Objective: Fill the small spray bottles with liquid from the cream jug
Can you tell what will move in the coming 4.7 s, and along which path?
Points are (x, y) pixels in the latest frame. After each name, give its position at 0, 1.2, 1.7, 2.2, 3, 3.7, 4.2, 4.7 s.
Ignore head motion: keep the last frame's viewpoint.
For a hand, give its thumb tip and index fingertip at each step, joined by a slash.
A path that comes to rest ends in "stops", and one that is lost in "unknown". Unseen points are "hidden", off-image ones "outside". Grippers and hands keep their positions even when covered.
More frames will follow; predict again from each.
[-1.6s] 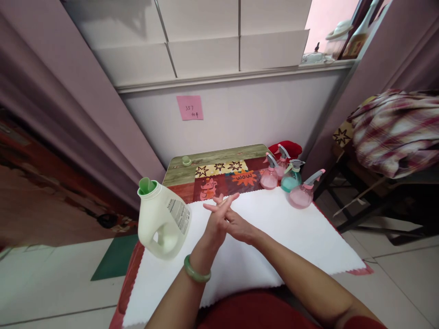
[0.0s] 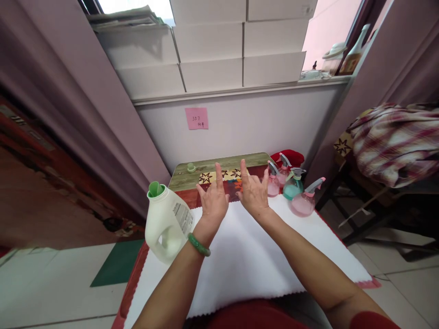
cream jug with green spout: (168, 222) (168, 222) (168, 222) (168, 222) (208, 191) (210, 212) (211, 195) (211, 198)
left hand: (225, 195)/(216, 166) (224, 193)/(222, 168) (225, 203)/(221, 180) unknown
right hand: (241, 189)/(244, 161) (241, 189)/(236, 166) (239, 202)/(244, 181) (254, 228)/(257, 215) (254, 229)/(254, 220) (253, 230)/(253, 222) (265, 195)/(274, 188) (261, 187)/(279, 182)

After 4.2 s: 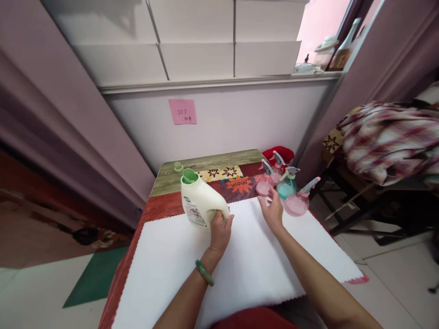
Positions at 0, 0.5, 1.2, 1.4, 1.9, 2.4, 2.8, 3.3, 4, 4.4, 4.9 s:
cream jug with green spout: (202, 202) (202, 205) (205, 203) (208, 201) (219, 197) (221, 197) (217, 203) stops
pink spray bottle body: (264, 186) (264, 185) (275, 207) (275, 212) (266, 216) (275, 216) (270, 220) (250, 237) (247, 299) (242, 289) (234, 253)
grey and pink spray head: (267, 167) (267, 168) (290, 179) (289, 184) (277, 186) (285, 188) (278, 192) (248, 203) (220, 261) (214, 260) (228, 215)
left hand: (232, 215)/(228, 210) (235, 217)/(228, 210) (212, 211)/(177, 194) (209, 207)/(178, 194) (223, 202)/(186, 192) (222, 199)/(203, 186) (214, 214)/(200, 192) (209, 215)/(187, 190) (220, 273)/(248, 258) (216, 266)/(237, 262) (226, 230)/(235, 218)
right hand: (260, 198)/(269, 189) (255, 187)/(273, 182) (271, 211)/(283, 196) (271, 215)/(283, 198) (262, 220)/(272, 203) (271, 222)/(280, 205) (266, 229)/(274, 208) (254, 255)/(245, 216) (270, 306)/(214, 274) (270, 302)/(215, 269) (234, 273)/(224, 231)

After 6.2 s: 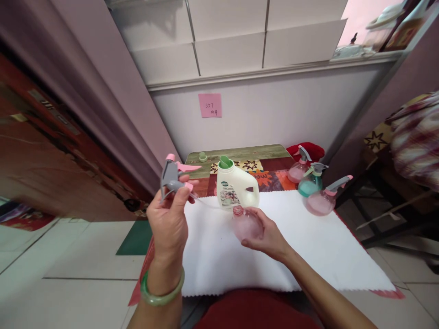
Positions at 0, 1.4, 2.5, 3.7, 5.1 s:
pink spray bottle body: (248, 226) (248, 163) (243, 158) (233, 154) (228, 142)
grey and pink spray head: (174, 176) (192, 219) stops
left hand: (189, 184)/(185, 180) (195, 224)/(196, 221) stops
right hand: (241, 242)/(244, 212) (245, 172)/(248, 150) (252, 164)/(238, 149) (242, 148)/(233, 146) (229, 149)/(219, 151)

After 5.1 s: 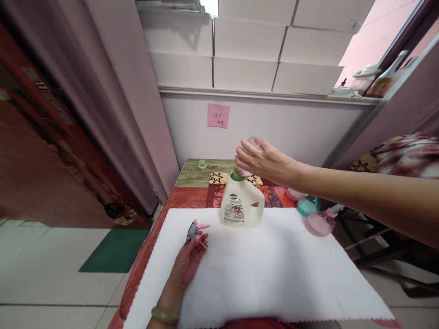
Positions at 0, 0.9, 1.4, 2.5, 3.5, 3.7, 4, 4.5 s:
pink spray bottle body: (250, 155) (268, 169) (266, 243) (261, 243) (248, 242) (248, 243) (245, 246) (249, 244)
grey and pink spray head: (194, 231) (193, 232) (188, 189) (229, 201) (214, 209) (214, 208) (214, 209) (212, 212)
left hand: (197, 237)/(197, 233) (194, 235)/(196, 229) (193, 198)/(195, 189) (238, 211)/(233, 195) (220, 219)/(223, 212) (217, 219)/(223, 214) (220, 220)/(225, 214) (219, 215)/(222, 217)
right hand: (251, 162)/(238, 163) (271, 176)/(267, 158) (269, 259)/(265, 228) (262, 260)/(263, 222) (247, 266)/(266, 228) (253, 261)/(269, 238) (246, 274)/(260, 233) (262, 256)/(258, 251)

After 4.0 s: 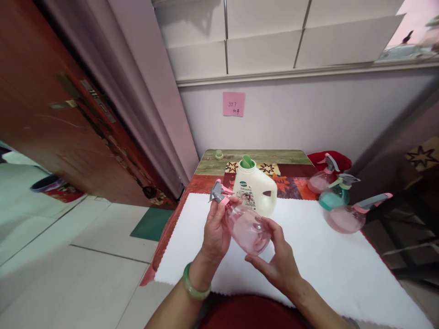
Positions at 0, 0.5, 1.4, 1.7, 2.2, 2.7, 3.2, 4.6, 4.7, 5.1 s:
pink spray bottle body: (248, 228) (253, 227) (257, 233) (259, 233) (259, 231) (263, 240) (258, 237) (211, 176) (210, 177) (210, 180)
grey and pink spray head: (219, 192) (219, 195) (227, 191) (226, 193) (227, 193) (229, 203) (231, 197) (228, 170) (228, 171) (228, 176)
pink spray bottle body: (345, 219) (345, 219) (345, 219) (345, 219) (345, 219) (345, 219) (345, 219) (344, 214) (345, 215) (329, 237)
grey and pink spray head: (371, 202) (371, 202) (371, 202) (371, 202) (371, 202) (371, 202) (371, 202) (370, 197) (371, 199) (350, 209)
left hand: (224, 202)/(229, 197) (225, 198)/(229, 200) (233, 201)/(236, 197) (232, 203)/(236, 200) (233, 202)/(239, 198) (237, 207)/(247, 206) (238, 222)/(244, 207) (212, 175)/(207, 176) (209, 177)/(203, 178) (222, 209)/(223, 204)
right hand: (248, 252)/(264, 218) (266, 240)/(259, 233) (257, 256)/(275, 218) (272, 251)/(264, 219) (259, 253)/(268, 217) (257, 258)/(277, 224) (262, 251)/(260, 225) (333, 214)/(364, 212) (331, 211)/(357, 211) (318, 246)/(331, 221)

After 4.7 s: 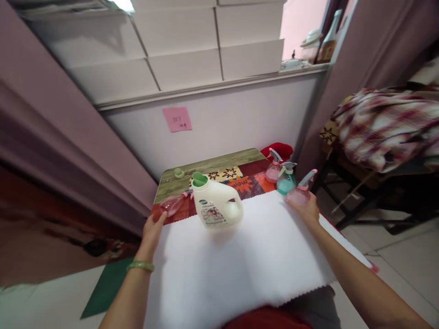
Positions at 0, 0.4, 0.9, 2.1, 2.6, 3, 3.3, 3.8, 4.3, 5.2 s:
pink spray bottle body: (298, 197) (289, 227) (233, 287) (236, 324) (236, 289) (235, 289) (237, 283) (239, 283) (250, 264) hidden
grey and pink spray head: (307, 180) (293, 198) (214, 224) (208, 299) (206, 253) (200, 259) (204, 254) (188, 249) (142, 256) (169, 259)
left hand: (168, 208)/(162, 210) (181, 245)/(184, 238) (214, 266)/(227, 234) (213, 324)/(233, 298) (226, 280)/(217, 252) (218, 283)/(219, 256) (214, 278)/(220, 249) (204, 264)/(201, 250) (149, 249)/(154, 235) (178, 258)/(178, 247)
right hand: (288, 199)/(305, 191) (282, 240)/(287, 210) (252, 296)/(217, 263) (245, 274)/(214, 319) (253, 277)/(227, 269) (254, 284)/(226, 270) (255, 285)/(230, 265) (255, 301)/(235, 257) (264, 279)/(248, 248) unknown

